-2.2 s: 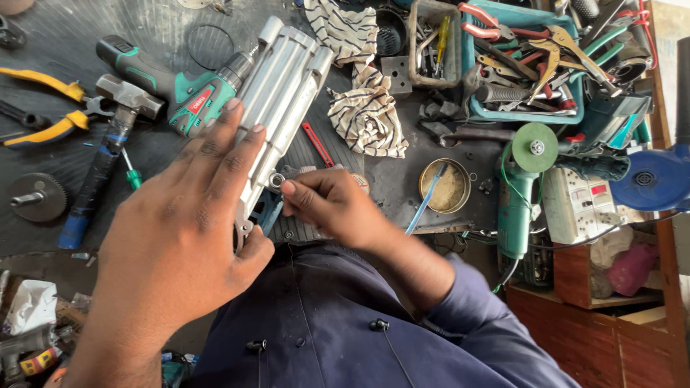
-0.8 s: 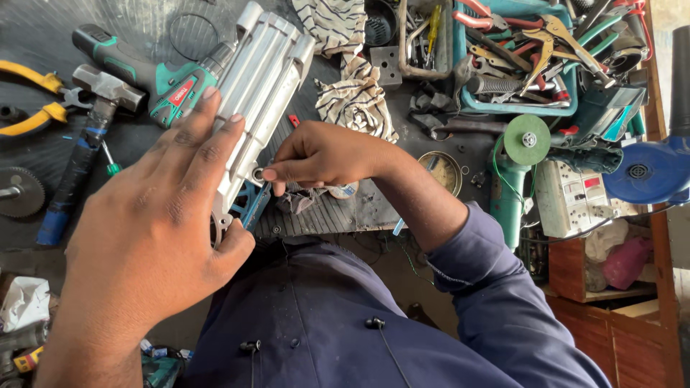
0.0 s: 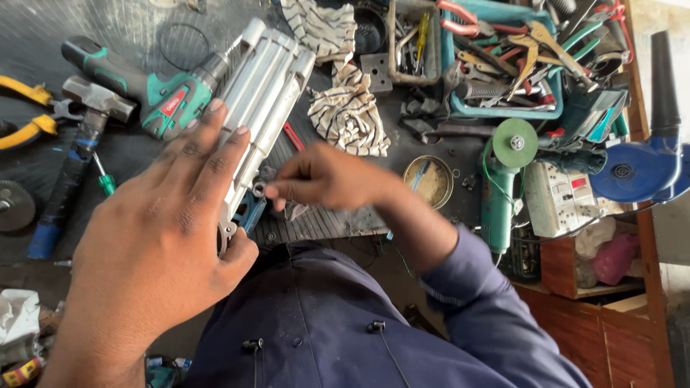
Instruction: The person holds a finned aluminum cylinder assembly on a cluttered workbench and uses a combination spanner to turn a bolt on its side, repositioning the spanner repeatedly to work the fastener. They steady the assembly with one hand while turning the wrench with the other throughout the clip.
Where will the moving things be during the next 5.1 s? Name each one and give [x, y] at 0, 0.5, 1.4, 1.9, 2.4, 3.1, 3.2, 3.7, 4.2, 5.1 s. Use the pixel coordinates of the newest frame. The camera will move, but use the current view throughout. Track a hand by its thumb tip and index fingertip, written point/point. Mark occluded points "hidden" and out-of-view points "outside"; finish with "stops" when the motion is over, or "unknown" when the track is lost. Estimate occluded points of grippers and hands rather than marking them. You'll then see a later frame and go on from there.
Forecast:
small steel combination spanner: [263, 190] [265, 185] [261, 185] [245, 190] [239, 184] [257, 188] [255, 186] [256, 191] [253, 183] [253, 186]
left hand: [239, 230]/[233, 131] [237, 234]/[235, 136] [230, 228]/[227, 126] [220, 233]/[206, 144] [228, 220]/[215, 133] [226, 233]/[218, 133] [225, 235]/[215, 132] [225, 234]/[221, 134] [222, 225]/[216, 130] [224, 232]/[214, 133]
right hand: [271, 195]/[280, 208] [272, 189]/[284, 207] [266, 185]/[275, 206] [247, 196]/[239, 217] [251, 184]/[258, 203] [260, 193]/[270, 214] [257, 188]/[270, 208] [260, 193]/[258, 223] [257, 182]/[271, 210] [253, 187]/[263, 218]

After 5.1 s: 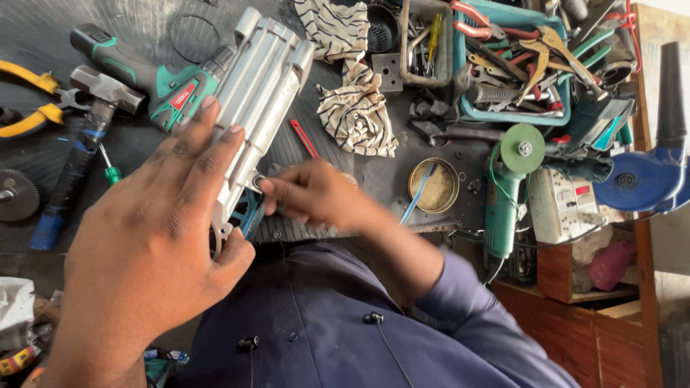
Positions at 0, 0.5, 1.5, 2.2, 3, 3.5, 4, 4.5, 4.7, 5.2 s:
right hand: [261, 185]/[270, 216] [264, 186]/[276, 211] [273, 184]/[274, 212] [271, 182]/[275, 213] [274, 187]/[271, 220] [268, 179]/[282, 211] [270, 189]/[275, 219] [269, 186]/[268, 218] [279, 193]/[278, 223] [277, 189]/[277, 210]

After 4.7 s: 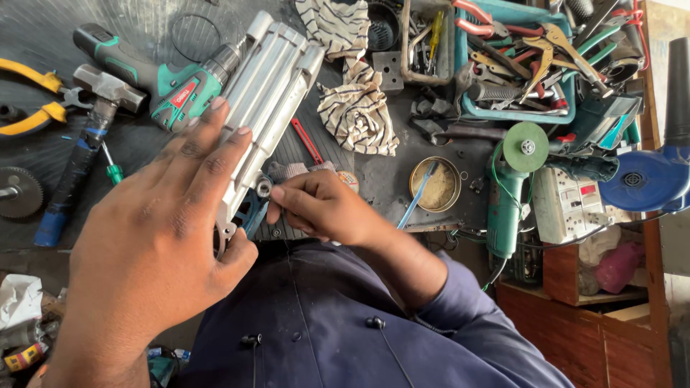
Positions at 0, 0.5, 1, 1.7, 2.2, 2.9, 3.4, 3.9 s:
small steel combination spanner: [267, 191] [266, 184] [269, 187] [269, 184] [277, 177] [263, 185] stops
right hand: [278, 190]/[278, 221] [276, 186]/[277, 208] [280, 193]/[271, 215] [276, 186]/[277, 210] [283, 185]/[281, 207] [268, 189]/[264, 215] [276, 180]/[282, 203] [281, 189]/[273, 216]

